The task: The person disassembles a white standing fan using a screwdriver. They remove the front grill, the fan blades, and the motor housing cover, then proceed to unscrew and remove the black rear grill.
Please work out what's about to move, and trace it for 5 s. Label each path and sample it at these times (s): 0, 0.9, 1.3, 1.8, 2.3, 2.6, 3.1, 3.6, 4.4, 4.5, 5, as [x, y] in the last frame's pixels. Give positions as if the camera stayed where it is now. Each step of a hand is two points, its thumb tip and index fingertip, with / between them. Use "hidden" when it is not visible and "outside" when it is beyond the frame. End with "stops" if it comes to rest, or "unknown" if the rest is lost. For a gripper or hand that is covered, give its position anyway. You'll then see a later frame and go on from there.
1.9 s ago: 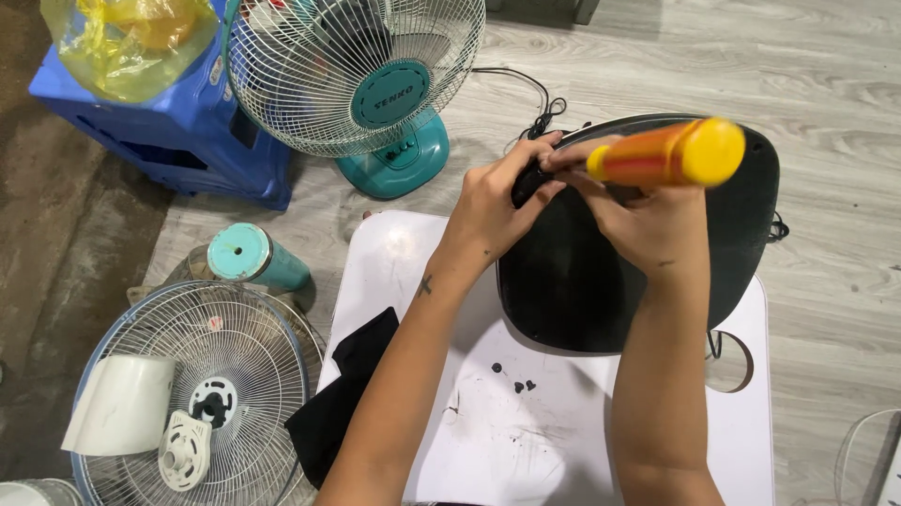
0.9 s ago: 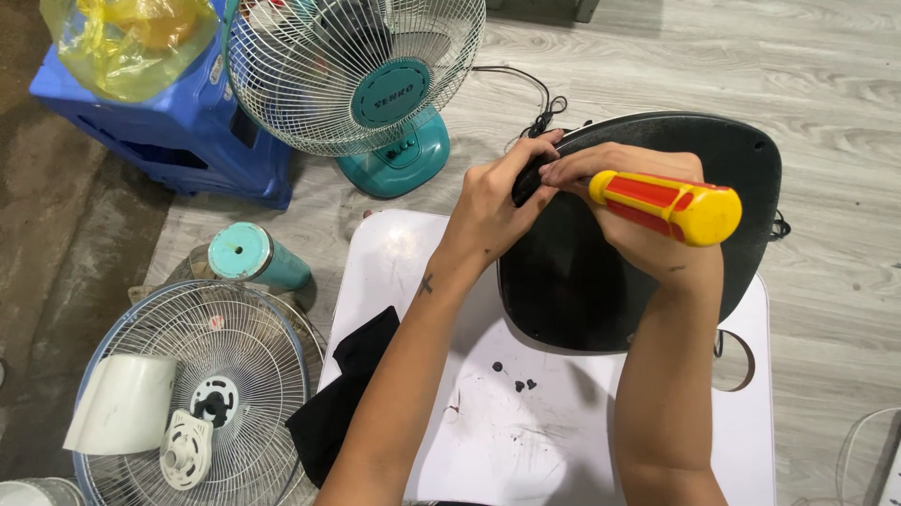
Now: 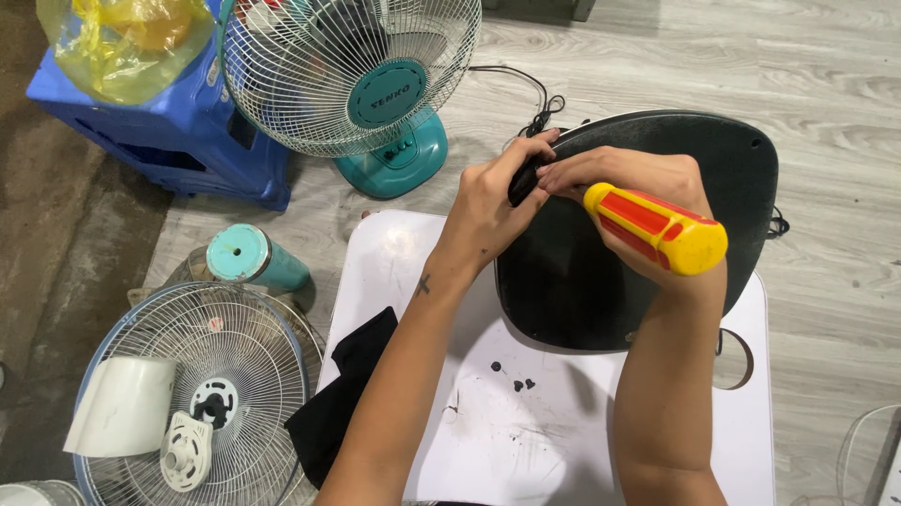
yellow and red screwdriver: [619, 212] [623, 210] [656, 224] outside [846, 400] [823, 399] [785, 385] [817, 388] [812, 394] [820, 393] [831, 399]
left hand: [542, 197]/[548, 155] [543, 196]/[550, 155] [549, 191]/[549, 156] [552, 184]/[552, 148] [536, 161]/[557, 139] [570, 175]/[580, 151] [701, 325]/[734, 302] [712, 321]/[716, 320] [710, 322]/[717, 316] [713, 322]/[718, 315] [710, 325]/[746, 312]
right hand: [581, 206]/[553, 190] [576, 202]/[555, 189] [581, 204]/[574, 192] [803, 273]/outside [775, 353]/[832, 368] [770, 351]/[804, 365] [730, 340]/[757, 354] [789, 381]/outside [811, 392]/outside [815, 393]/outside [838, 396]/outside

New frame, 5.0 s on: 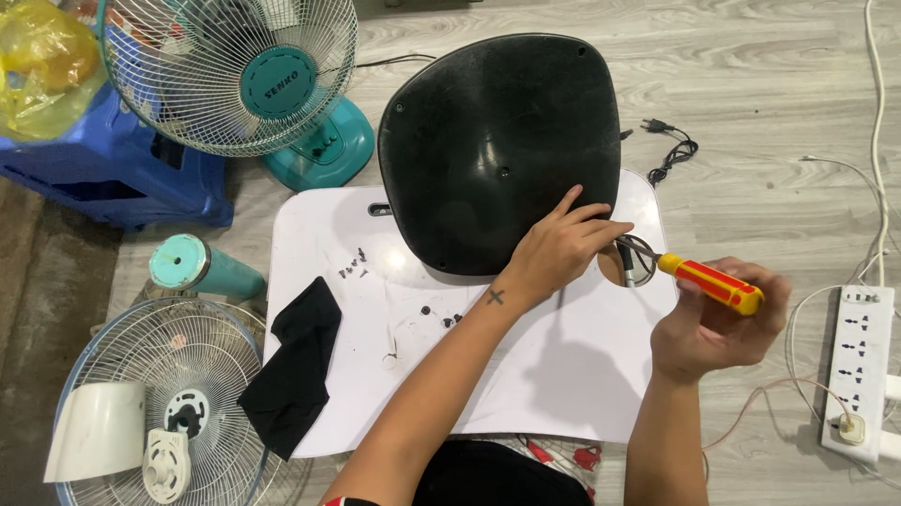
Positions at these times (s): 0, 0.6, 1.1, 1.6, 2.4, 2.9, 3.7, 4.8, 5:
right hand: [693, 268]/[767, 274] [653, 252]/[794, 281] [637, 252]/[690, 242] [618, 233]/[646, 251] [632, 237]/[643, 220] [611, 234]/[636, 242] [630, 235]/[644, 217] stops

